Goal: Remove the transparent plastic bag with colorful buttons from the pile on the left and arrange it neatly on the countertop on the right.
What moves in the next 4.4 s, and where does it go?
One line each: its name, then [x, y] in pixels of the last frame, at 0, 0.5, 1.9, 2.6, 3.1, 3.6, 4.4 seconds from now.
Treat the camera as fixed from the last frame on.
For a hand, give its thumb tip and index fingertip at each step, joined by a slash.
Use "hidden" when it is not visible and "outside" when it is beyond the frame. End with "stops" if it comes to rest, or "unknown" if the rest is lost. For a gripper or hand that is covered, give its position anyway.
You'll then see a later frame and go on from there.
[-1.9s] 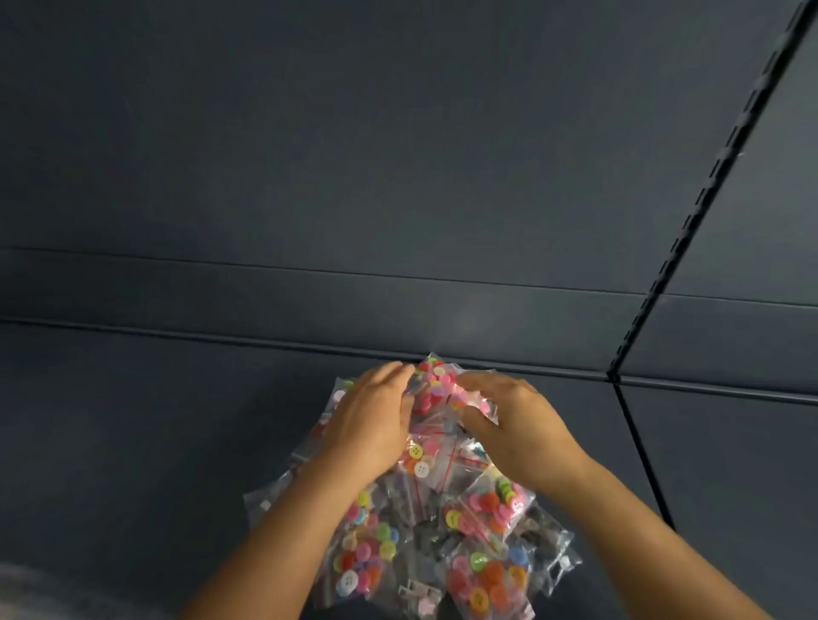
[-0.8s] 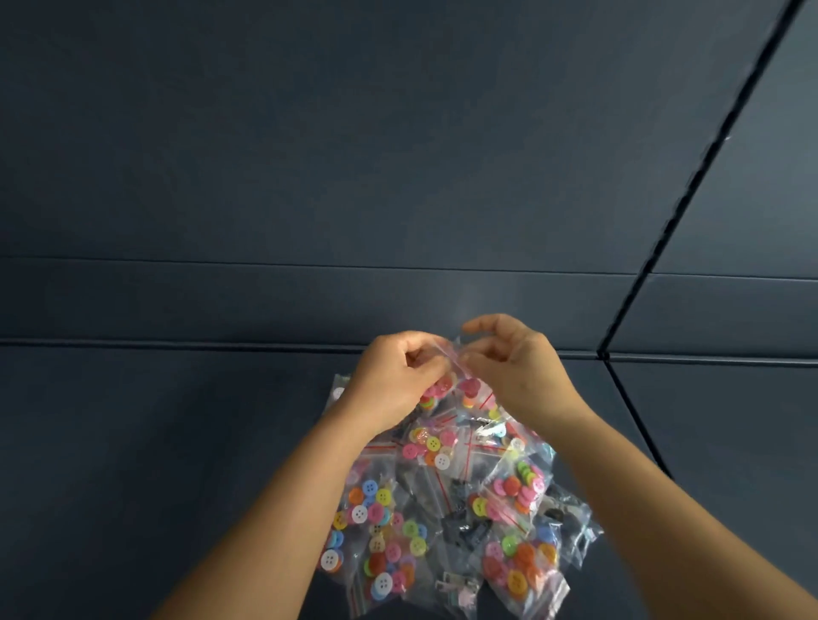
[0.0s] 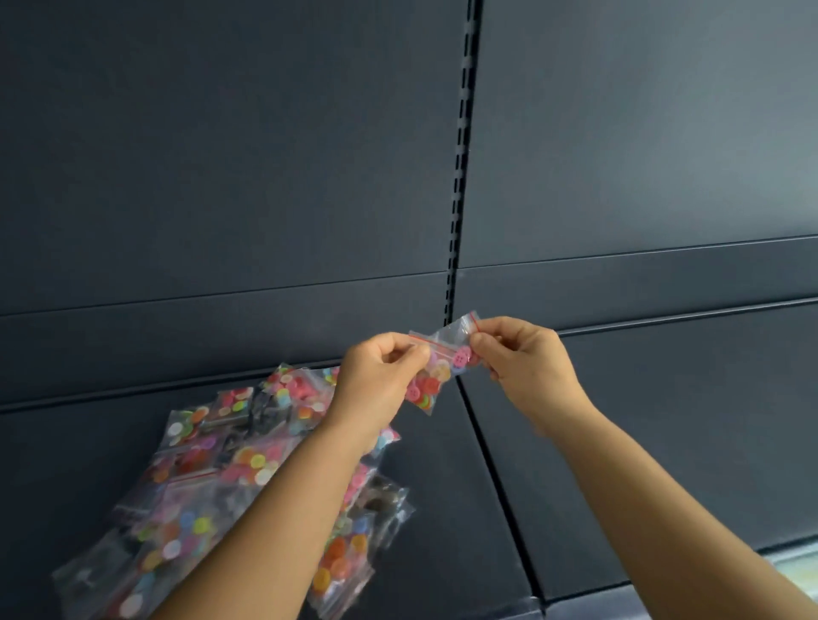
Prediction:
small clear bag of pink, red and green buttons: [426, 381] [521, 376] [508, 366] [509, 365] [500, 363] stops
small clear bag of pink, purple and yellow buttons: [458, 345] [578, 341] [530, 366] [532, 363] stops
left hand: [426, 348]/[432, 352] [516, 350]/[526, 353] [514, 362]/[504, 353] [516, 375]/[497, 335] [418, 412]/[389, 367] [361, 419]/[344, 384] [348, 410]/[341, 399]
right hand: [472, 333]/[460, 337] [597, 323]/[589, 325] [536, 358]/[528, 362] [531, 375]/[524, 338] [443, 413]/[430, 359] [379, 411]/[374, 380] [377, 394]/[371, 398]

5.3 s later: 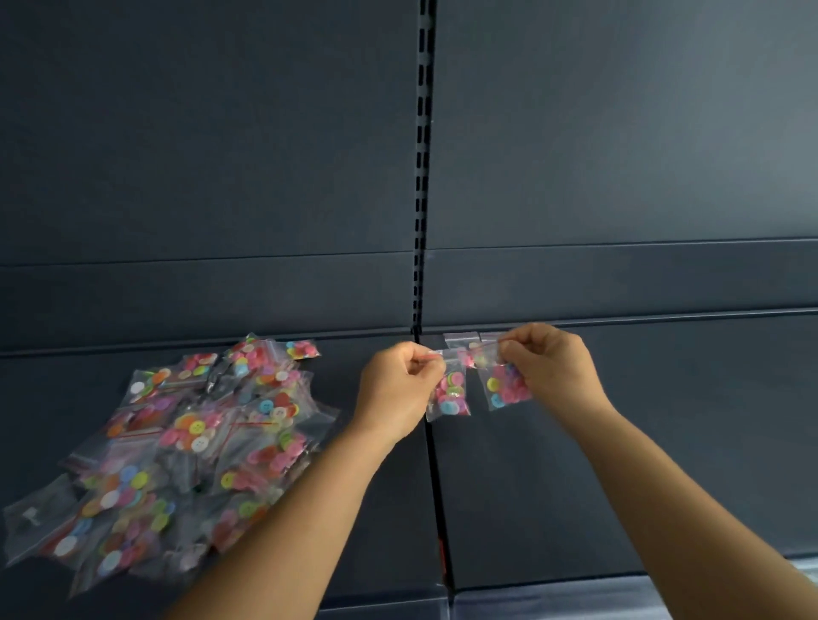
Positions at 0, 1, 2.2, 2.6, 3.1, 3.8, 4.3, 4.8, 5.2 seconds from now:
clear bag of pink, blue and green buttons: [449, 386] [484, 393] [474, 393] stops
clear bag of pink, purple and blue buttons: [504, 380] [524, 403] hidden [521, 397] stops
clear bag of red, yellow and blue buttons: hidden hidden hidden hidden hidden [265, 398] [284, 360] [349, 367] [449, 399]
clear bag of pink-red and lime buttons: [271, 460] [271, 460] [271, 460] [271, 460] [271, 460] [299, 420] [304, 362] [378, 396] [492, 440]
left hand: [439, 360]/[443, 360] [500, 401]/[499, 380] [437, 390]/[419, 340] [293, 413]/[277, 362] [268, 415]/[270, 385] [249, 404]/[265, 369] [270, 377]/[274, 380] [361, 366]/[368, 392] [465, 402]/[467, 413]
right hand: [508, 348]/[497, 350] [524, 402]/[512, 394] [448, 394]/[451, 342] [322, 417]/[327, 364] [278, 437]/[295, 422] [312, 407]/[305, 394] [313, 369]/[334, 383] [373, 379]/[382, 390] [492, 404]/[486, 421]

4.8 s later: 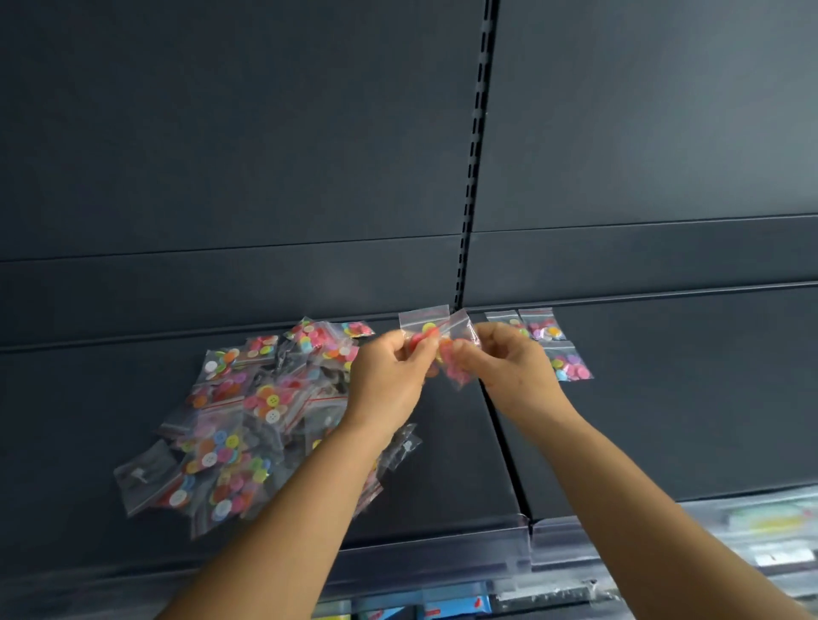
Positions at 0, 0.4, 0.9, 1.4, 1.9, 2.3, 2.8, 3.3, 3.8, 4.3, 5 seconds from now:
clear bag of red, yellow and blue buttons: [423, 331] [514, 358] [546, 405] [550, 411] [551, 407] [553, 408] [547, 408] stops
clear bag of pink-red and lime buttons: [458, 352] [559, 388] [593, 405] stops
clear bag of white, orange and yellow buttons: [268, 403] [268, 403] [268, 403] [268, 403] [268, 403] [268, 403] [268, 403] [271, 403] [274, 403] [277, 403] [370, 409]
clear bag of large pink, yellow and blue buttons: hidden [331, 437] [331, 437] [331, 437] [331, 437] [331, 437] [331, 437] [331, 437] [328, 430] [327, 423] [392, 394]
left hand: [438, 328]/[442, 352] [529, 358]/[529, 369] [540, 383]/[527, 378] [556, 408]/[549, 386] [559, 405]/[546, 384] [559, 410]/[545, 374] [468, 408]/[441, 359] [287, 411]/[267, 366] [284, 414]/[295, 359] [272, 382]/[275, 383] [368, 367]/[367, 372]
right hand: [449, 339]/[455, 350] [553, 359]/[549, 373] [600, 386]/[599, 375] [587, 412]/[577, 408] [583, 403]/[573, 397] [581, 401]/[574, 394] [470, 407]/[463, 359] [333, 423]/[330, 372] [328, 421]/[331, 377] [336, 387]/[330, 392] [383, 376]/[380, 378]

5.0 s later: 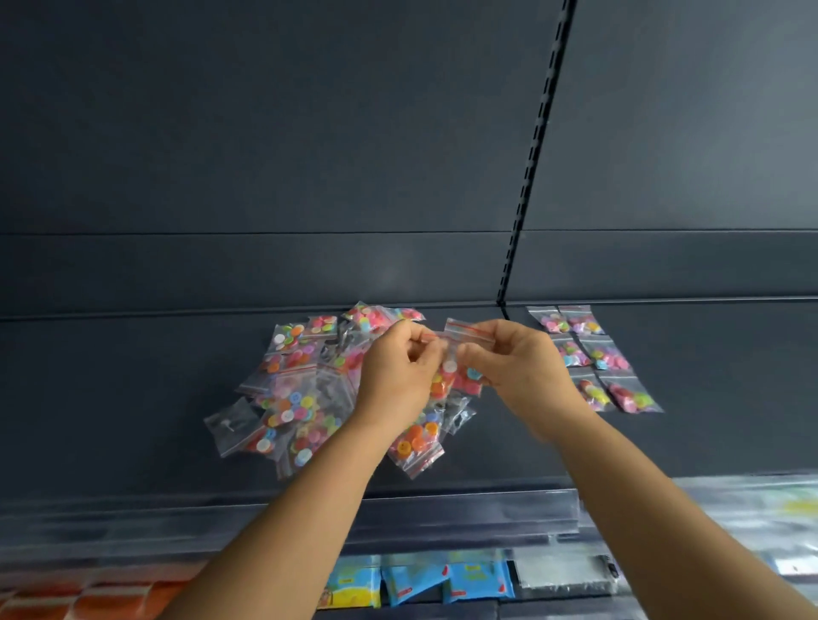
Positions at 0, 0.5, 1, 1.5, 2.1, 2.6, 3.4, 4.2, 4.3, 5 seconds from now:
clear bag of white, orange and yellow buttons: [441, 375] [591, 378] [627, 387] [612, 408] [615, 444] [618, 444] [611, 447] stops
clear bag of large pink, yellow and blue buttons: [469, 358] [618, 382] [669, 384] [688, 405] [663, 446] [659, 446] hidden [662, 444] stops
clear bag of mostly orange buttons: [417, 442] [417, 442] [417, 442] [417, 442] [417, 442] [417, 442] [417, 442] [417, 442] [411, 435] [383, 386]
clear bag of green, purple and orange buttons: hidden hidden hidden hidden hidden hidden hidden [428, 418] [426, 418] [437, 381]
left hand: [441, 337]/[439, 343] [582, 381]/[573, 374] [612, 380]/[613, 392] [604, 403]/[611, 408] [616, 426]/[601, 391] [641, 440]/[620, 418] [575, 423]/[558, 375] [416, 437]/[398, 372] [416, 437]/[401, 388] [393, 390]/[387, 372]
right hand: [457, 344]/[456, 345] [612, 353]/[611, 358] [664, 362]/[665, 367] [687, 376]/[683, 390] [661, 423]/[652, 391] [656, 443]/[647, 444] [590, 415]/[574, 375] [413, 431]/[421, 411] [415, 424]/[421, 405] [456, 367]/[440, 351]

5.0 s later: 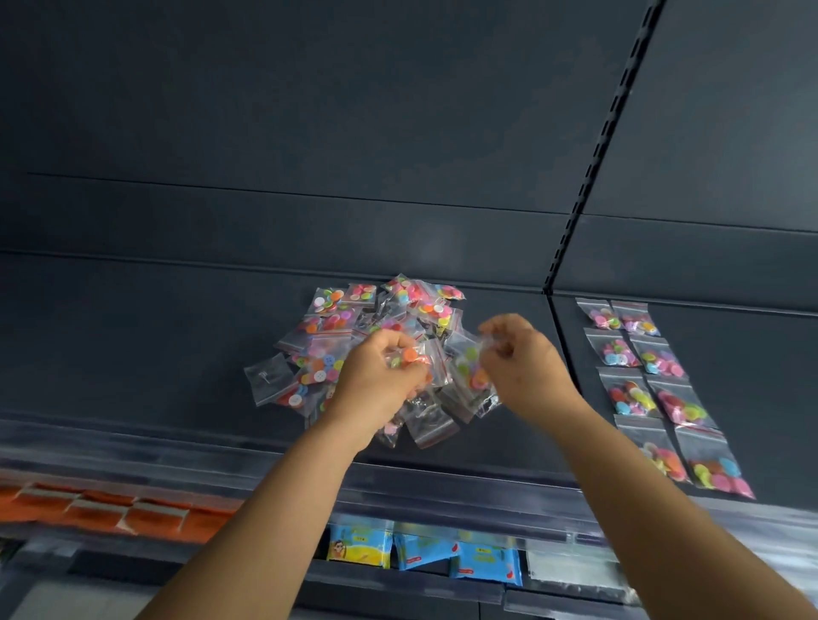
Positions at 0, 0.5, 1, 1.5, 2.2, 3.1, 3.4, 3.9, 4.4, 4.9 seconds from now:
clear bag of mostly orange buttons: [415, 359] [500, 339] [645, 317] [712, 316] [692, 332] [673, 324] [681, 320] [674, 321] stops
clear bag of green, purple and orange buttons: [472, 362] [546, 313] [674, 315] [755, 320] [710, 329] [697, 327] [700, 324] stops
left hand: [426, 364]/[421, 346] [511, 334]/[508, 325] [651, 301]/[653, 309] [705, 293]/[706, 293] [684, 325]/[686, 309] [669, 327]/[669, 320] [685, 327]/[676, 308] [624, 318]/[601, 276] [471, 308]/[453, 276] [417, 284]/[410, 267]
right hand: [493, 350]/[478, 332] [548, 323]/[566, 324] [684, 290]/[672, 307] [777, 299]/[772, 306] [730, 321]/[716, 311] [712, 321]/[701, 328] [713, 320]/[705, 323] [637, 324]/[628, 284] [497, 315]/[487, 281] [450, 286]/[438, 273]

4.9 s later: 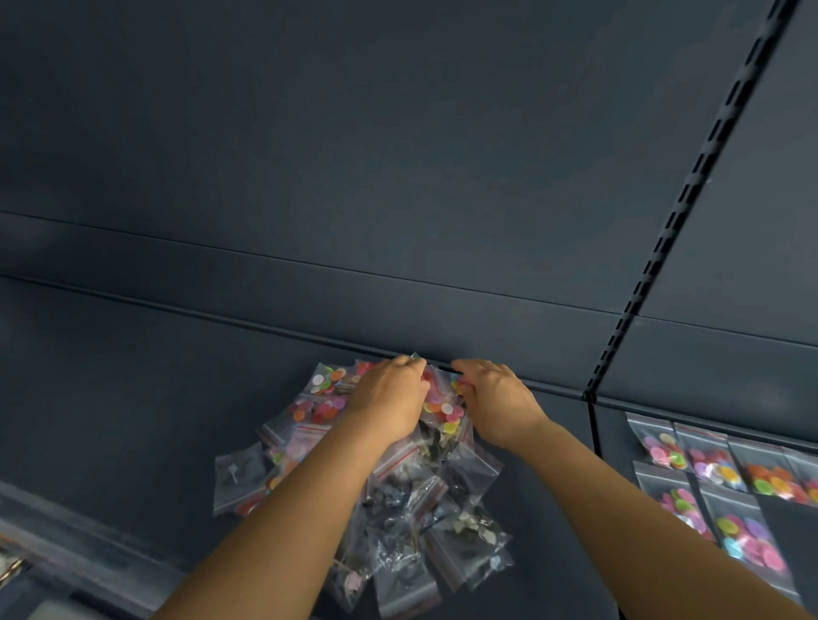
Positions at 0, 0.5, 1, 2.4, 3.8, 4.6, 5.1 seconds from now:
clear bag of pink, white and blue buttons: [426, 377] [428, 374] [437, 382] outside outside [806, 547] [806, 547]
clear bag of pink, orange and yellow buttons: [460, 385] [462, 385] [470, 399] outside outside outside hidden
left hand: [426, 375]/[423, 351] [427, 378]/[418, 350] [426, 371]/[429, 378] outside outside/[803, 507] [502, 418]/[485, 365] [424, 397]/[427, 365]
right hand: [465, 382]/[454, 361] [455, 392]/[457, 384] [468, 404]/[463, 399] outside outside [519, 430]/[523, 372] [448, 423]/[454, 410]

